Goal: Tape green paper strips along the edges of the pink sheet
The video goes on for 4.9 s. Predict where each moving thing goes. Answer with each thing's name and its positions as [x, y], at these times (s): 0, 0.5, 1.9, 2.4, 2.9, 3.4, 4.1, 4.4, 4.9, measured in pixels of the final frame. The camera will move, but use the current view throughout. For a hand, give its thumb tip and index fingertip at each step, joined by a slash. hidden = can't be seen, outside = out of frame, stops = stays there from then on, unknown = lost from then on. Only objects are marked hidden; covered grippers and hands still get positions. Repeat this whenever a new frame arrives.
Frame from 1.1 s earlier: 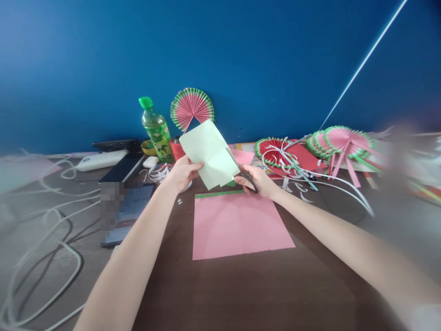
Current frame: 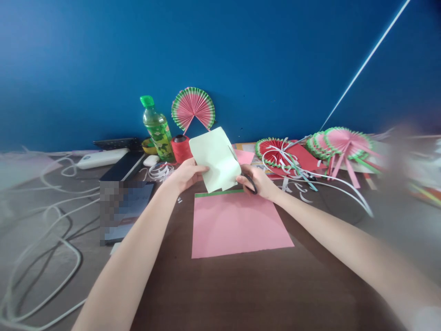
light green paper sheet: [215, 159] [218, 163] [222, 170] [225, 164] [227, 168] [228, 169] [227, 172] [226, 175] [228, 176]
left hand: [212, 169]/[212, 161] [218, 171]/[219, 166] [223, 176]/[225, 170] [227, 173]/[229, 169] [222, 172]/[225, 169] [222, 173]/[225, 168] [224, 176]/[225, 172] [224, 178]/[225, 174] [226, 179]/[228, 174]
right hand: [234, 179]/[244, 179] [238, 176]/[240, 176] [235, 174]/[243, 175] [236, 172]/[243, 173] [237, 172]/[247, 174] [242, 172]/[248, 175] [239, 173]/[248, 175] [237, 171]/[249, 174] [239, 169]/[250, 174]

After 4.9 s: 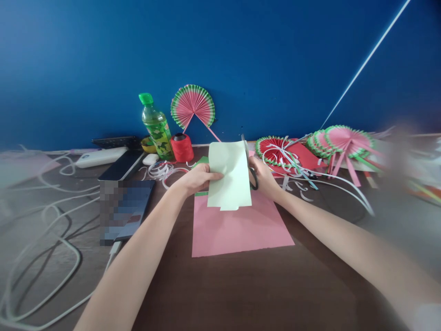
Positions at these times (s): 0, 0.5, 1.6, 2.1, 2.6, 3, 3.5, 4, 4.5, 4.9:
light green paper sheet: [229, 175] [211, 157] [221, 167] [220, 170] stops
black-handled scissors: [250, 168] [250, 164] [276, 152] [290, 158] stops
light green paper strip: hidden hidden [257, 171] [255, 162] [244, 173] [230, 198] [237, 195] stops
white tape roll: [176, 177] [176, 177] [176, 177] [176, 177] [180, 180] [192, 174] [212, 180] [225, 182] [229, 182] [230, 181]
pink sheet with green edge: [239, 222] [239, 222] [239, 222] [239, 222] [239, 222] [244, 219] [246, 215] stops
left hand: [226, 178]/[228, 173] [208, 161]/[209, 153] [218, 169]/[220, 176] [208, 178]/[202, 182] [186, 188]/[182, 186] [201, 173]/[200, 177] [216, 180]/[218, 182] [232, 185]/[233, 186] [235, 186]/[238, 181] [235, 182]/[241, 177]
right hand: [239, 167]/[250, 172] [240, 164]/[246, 171] [282, 158]/[280, 151] [255, 171]/[258, 170] [241, 179]/[241, 179] [241, 197]/[241, 197] [235, 166]/[237, 177] [235, 164]/[242, 168] [239, 159]/[246, 161] [243, 153]/[249, 156]

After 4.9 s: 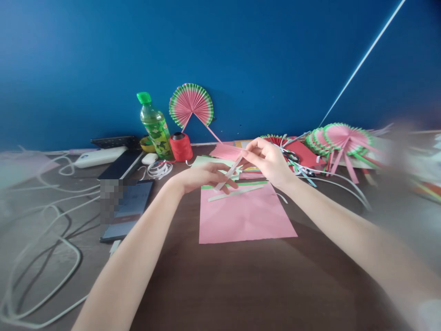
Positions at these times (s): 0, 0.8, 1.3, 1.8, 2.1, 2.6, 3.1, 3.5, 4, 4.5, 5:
white tape roll: [227, 177] [227, 174] [229, 172] [229, 167] [228, 170] [228, 170] [202, 166] [194, 183] [194, 184] [193, 186] [192, 176]
left hand: [233, 180]/[239, 175] [229, 172]/[237, 175] [233, 171]/[235, 176] [231, 165]/[236, 170] [233, 165]/[239, 171] [228, 162]/[233, 167] [203, 163]/[205, 172] [216, 181]/[221, 183] [214, 184]/[217, 188] [211, 192]/[214, 198] [215, 199]/[209, 199]
right hand: [241, 151]/[247, 154] [240, 156]/[247, 148] [238, 158]/[245, 151] [237, 162]/[245, 155] [243, 155]/[248, 152] [247, 153]/[251, 151] [242, 152]/[242, 152] [229, 169]/[233, 169] [226, 175]/[231, 173] [228, 187]/[228, 186] [229, 195]/[228, 194]

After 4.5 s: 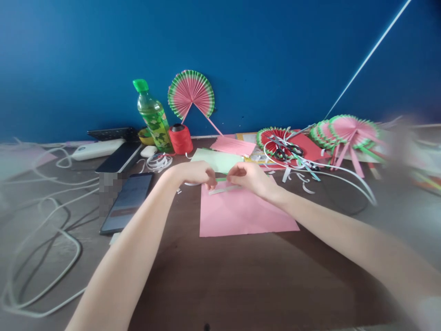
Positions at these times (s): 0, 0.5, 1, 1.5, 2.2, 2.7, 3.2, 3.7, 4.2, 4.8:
white tape roll: [193, 178] [191, 168] stops
left hand: [211, 185]/[214, 192] [215, 192]/[210, 192] [214, 193]/[209, 191] [215, 194]/[209, 190] [213, 193]/[209, 189] [213, 194]/[205, 193] [209, 195]/[202, 195] [210, 195]/[202, 196] [214, 191]/[206, 194] [218, 192]/[211, 193]
right hand: [228, 181]/[229, 179] [230, 188]/[228, 187] stops

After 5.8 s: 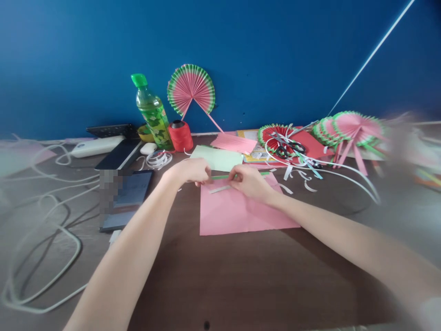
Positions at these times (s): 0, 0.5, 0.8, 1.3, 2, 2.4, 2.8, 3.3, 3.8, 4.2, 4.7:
light green paper strip: [223, 188] [218, 186] [224, 186] [231, 185] stops
white tape roll: [191, 175] [194, 173] [184, 178] [181, 174] [222, 156] [227, 156] [231, 152] [230, 148] [231, 148] [233, 148] [236, 156]
pink sheet with green edge: [246, 204] [232, 211] [238, 210] stops
left hand: [208, 184]/[206, 186] [192, 181]/[194, 181] [189, 183]/[187, 182] [195, 171]/[193, 175] [225, 168]/[229, 158] [230, 172]/[235, 157] [239, 170]/[237, 157] [239, 156]/[233, 160] [237, 158]/[233, 161] [236, 159]/[234, 162] [239, 156]/[237, 161]
right hand: [233, 182]/[232, 182] [227, 184]/[225, 182] [233, 183]/[229, 181] [243, 163]/[238, 160] [235, 162]/[229, 150] [236, 160]/[233, 151] [236, 158]/[242, 150] [236, 158]/[240, 156] [237, 156]/[240, 157] [240, 155]/[243, 159] [240, 155]/[244, 161]

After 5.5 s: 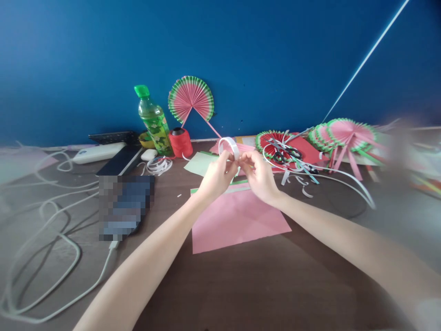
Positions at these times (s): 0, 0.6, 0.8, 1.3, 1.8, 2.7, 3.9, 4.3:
white tape roll: [229, 151] [231, 161] [232, 162] [228, 160] [225, 160] [228, 161] [206, 170] [187, 173]
left hand: [236, 166]/[234, 167] [233, 156]/[233, 160] [235, 162]/[235, 160] [232, 161]/[233, 157] [228, 155]/[228, 156] [232, 162]/[236, 164] [215, 182]/[212, 179] [212, 200]/[209, 200]
right hand: [240, 161]/[241, 164] [239, 162]/[240, 164] [241, 161]/[241, 164] [239, 165]/[239, 168] [237, 167]/[237, 170] [236, 162]/[235, 160] [235, 159]/[235, 162] [228, 175]/[232, 172]

